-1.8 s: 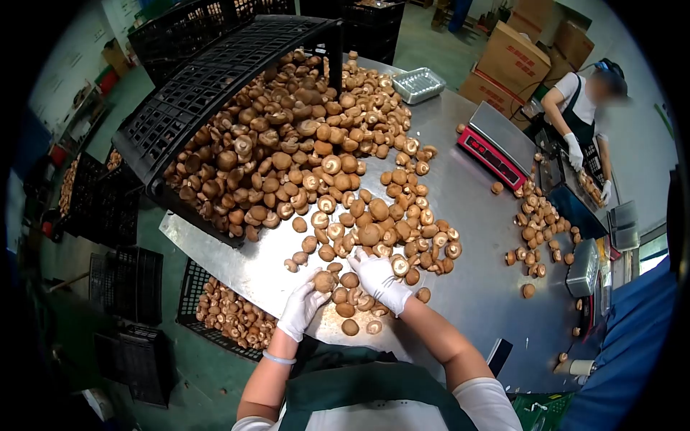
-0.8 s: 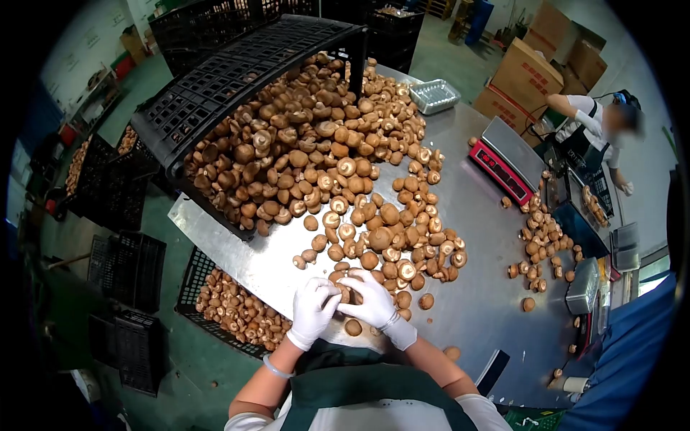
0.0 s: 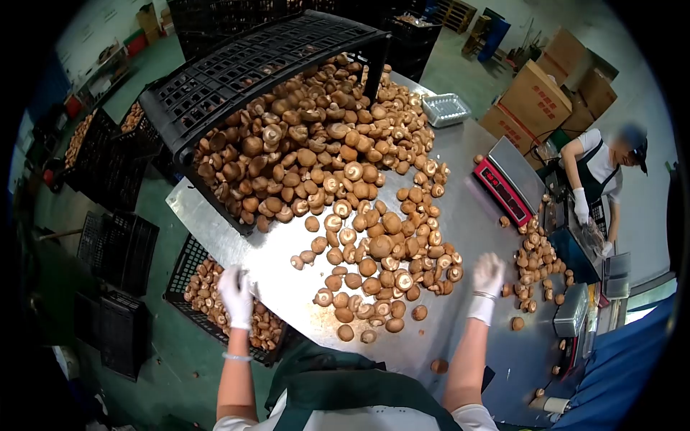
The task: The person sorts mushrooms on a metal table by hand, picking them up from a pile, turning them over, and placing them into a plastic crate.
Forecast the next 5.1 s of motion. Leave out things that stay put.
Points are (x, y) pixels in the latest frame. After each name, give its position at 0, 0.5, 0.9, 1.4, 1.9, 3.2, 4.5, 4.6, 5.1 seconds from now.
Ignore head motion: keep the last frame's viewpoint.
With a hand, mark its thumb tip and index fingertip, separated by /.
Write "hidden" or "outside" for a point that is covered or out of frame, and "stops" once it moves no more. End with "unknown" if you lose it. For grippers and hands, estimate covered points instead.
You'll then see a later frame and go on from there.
handful of brown mushrooms: hidden hidden hidden (375, 249) (409, 235) (355, 297) hidden hidden hidden
handful of brown mushrooms: hidden hidden hidden hidden hidden hidden (368, 282) (372, 283) (350, 303)
left hand: (246, 279)/(237, 268) (275, 283)/(271, 272) (279, 301)/(266, 280) (332, 296)/(325, 270) (358, 275)/(362, 262) (342, 290)/(340, 271) (302, 293)/(299, 281) (305, 299)/(304, 286) (355, 322)/(350, 288)
right hand: (498, 260)/(490, 254) (349, 298)/(345, 272) (329, 292)/(327, 271) (371, 262)/(379, 245) (412, 236)/(405, 231) (372, 285)/(348, 284) (368, 291)/(372, 272) (370, 291)/(374, 272) (351, 311)/(351, 290)

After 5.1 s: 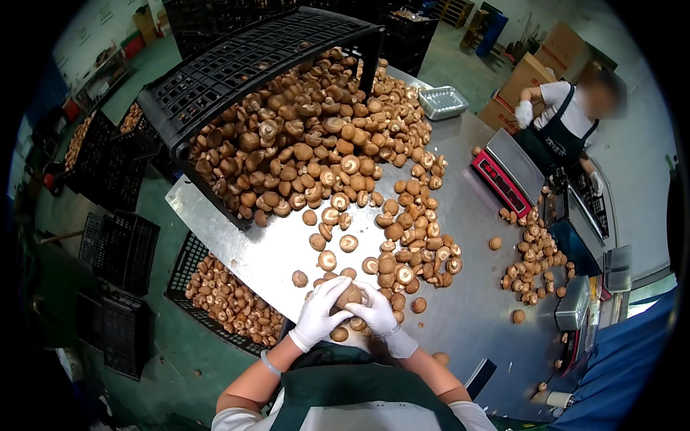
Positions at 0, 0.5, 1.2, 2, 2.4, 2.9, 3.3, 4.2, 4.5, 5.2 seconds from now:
handful of brown mushrooms: hidden hidden (350, 225) (346, 220) (389, 244) (359, 263) (348, 273) (513, 251) hidden hidden
left hand: (352, 314)/(347, 279) (249, 279)/(236, 265) (303, 244)/(309, 236) (320, 264)/(323, 248) (319, 250)/(328, 255) (322, 266)/(331, 263) (331, 258)/(332, 243) (315, 283)/(311, 267) (304, 280)/(297, 265) (307, 263)/(304, 246)
right hand: (348, 303)/(348, 282) (360, 255)/(360, 240) (352, 235)/(357, 223) (345, 220)/(342, 207) (395, 238)/(383, 232) (381, 251)/(360, 243) (357, 261)/(347, 253) (514, 259)/(503, 253) (392, 274)/(411, 250) (421, 239)/(436, 221)

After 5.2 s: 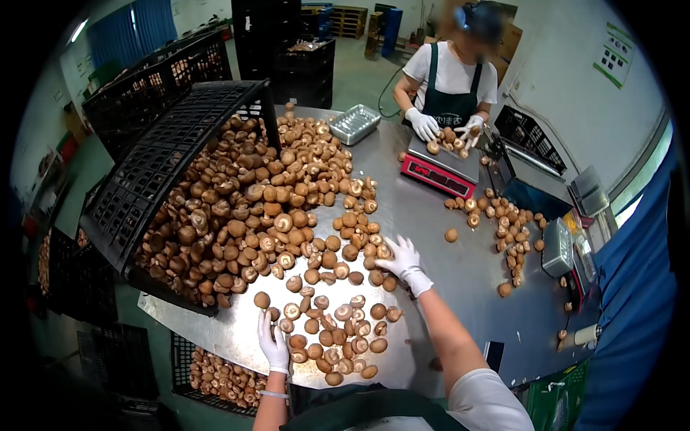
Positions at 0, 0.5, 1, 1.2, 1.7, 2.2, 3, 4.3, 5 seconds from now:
handful of brown mushrooms: hidden hidden hidden hidden hidden (303, 314) (289, 305) (301, 313) (338, 293)
left hand: (276, 328)/(268, 314) (278, 328)/(271, 315) (280, 329)/(271, 315) (280, 328)/(271, 314) (290, 327)/(279, 311) (295, 308)/(303, 300) (271, 301)/(288, 291) (272, 314)/(268, 298) (295, 286)/(309, 274)
right hand: (374, 266)/(382, 243) (351, 295)/(351, 281) (346, 260)/(345, 253) (332, 243)/(328, 235) (338, 281)/(330, 262) (301, 250)/(301, 237) (277, 234)/(277, 218) (311, 288)/(290, 289) (363, 272)/(336, 269)

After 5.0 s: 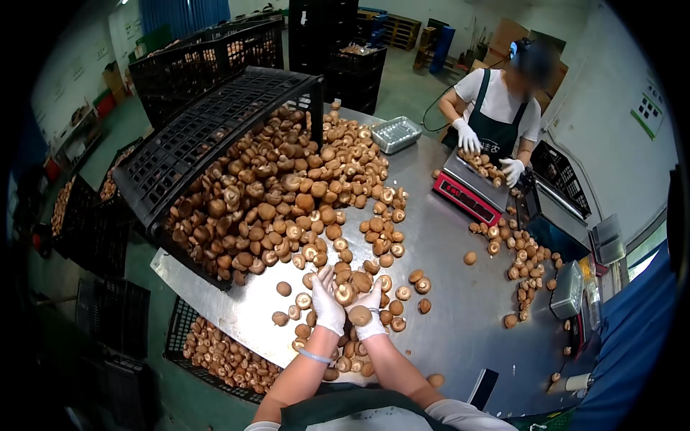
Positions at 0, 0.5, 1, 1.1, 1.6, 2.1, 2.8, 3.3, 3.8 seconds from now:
handful of brown mushrooms: (353, 292) (357, 286) (346, 318) (345, 319) (420, 304) hidden hidden hidden hidden
handful of brown mushrooms: hidden hidden hidden hidden hidden hidden hidden (339, 266) (354, 274)
brown mushroom: hidden hidden hidden hidden hidden hidden hidden (306, 273) (291, 275)
left hand: (314, 276)/(329, 268) (331, 289)/(335, 282) (329, 288)/(335, 281) (330, 287)/(337, 284) (355, 293)/(361, 285) (272, 321)/(280, 316) (300, 294)/(299, 285) (296, 269)/(303, 263) (279, 273)/(289, 265)
right hand: (381, 276)/(355, 269) (393, 273)/(373, 262) (356, 302)/(341, 292) (354, 306)/(341, 295) (445, 300)/(432, 292) (463, 263)/(455, 259) (333, 292)/(336, 281) (337, 274)/(338, 258) (351, 262)/(344, 255)

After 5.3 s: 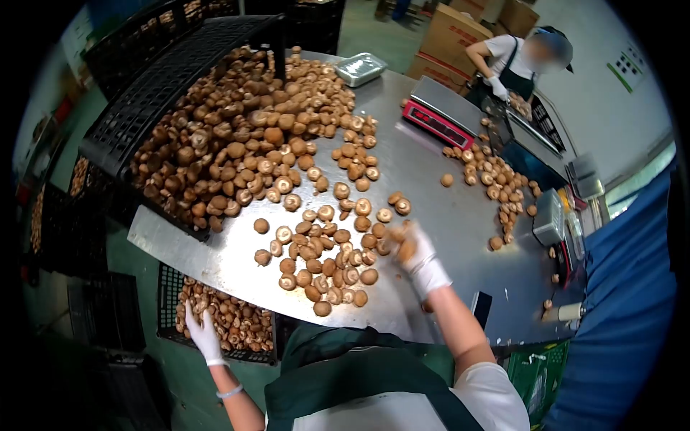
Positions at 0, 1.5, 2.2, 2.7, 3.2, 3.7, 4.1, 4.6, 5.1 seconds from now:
handful of brown mushrooms: hidden (368, 272) (341, 253) (339, 240) (336, 240) (333, 279) (347, 282) (470, 174) hidden
left hand: (206, 312)/(191, 301) (327, 322)/(309, 297) (275, 301)/(268, 294) (329, 270)/(308, 267) (323, 283)/(315, 268) (331, 290)/(319, 263) (335, 291)/(320, 268) (265, 288)/(253, 277) (307, 233)/(295, 217)
right hand: (416, 222)/(395, 227) (373, 280)/(361, 259) (337, 266)/(336, 249) (335, 258)/(339, 248) (333, 251)/(331, 233) (338, 282)/(331, 263) (352, 275)/(335, 277) (484, 186)/(466, 181) (318, 222)/(314, 208)

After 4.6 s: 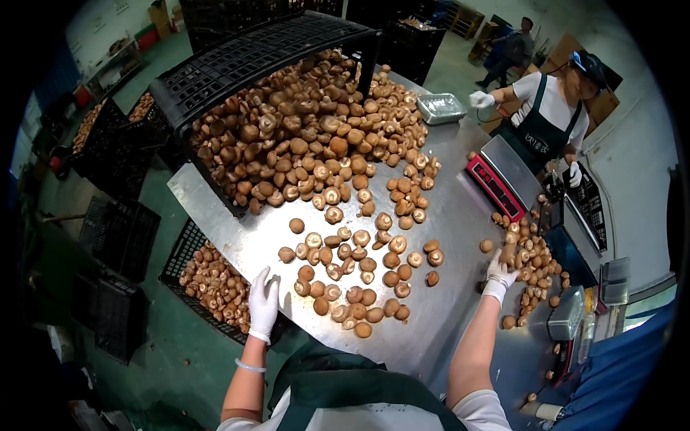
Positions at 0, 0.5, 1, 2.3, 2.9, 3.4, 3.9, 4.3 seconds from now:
handful of brown mushrooms: hidden hidden hidden hidden (365, 163) (367, 189) (354, 255) (381, 279)
left hand: (278, 284)/(270, 269) (337, 249)/(332, 230) (311, 252)/(309, 236) (301, 250)/(301, 234) (292, 222)/(298, 220) (328, 223)/(325, 209) (337, 244)/(336, 231) (380, 287)/(372, 258)
right hand: (518, 264)/(504, 253) (351, 243)/(353, 229) (379, 255)/(379, 245) (334, 210)/(330, 196) (357, 162)/(360, 159) (370, 174)/(364, 175) (385, 238)/(357, 233) (401, 276)/(374, 266)

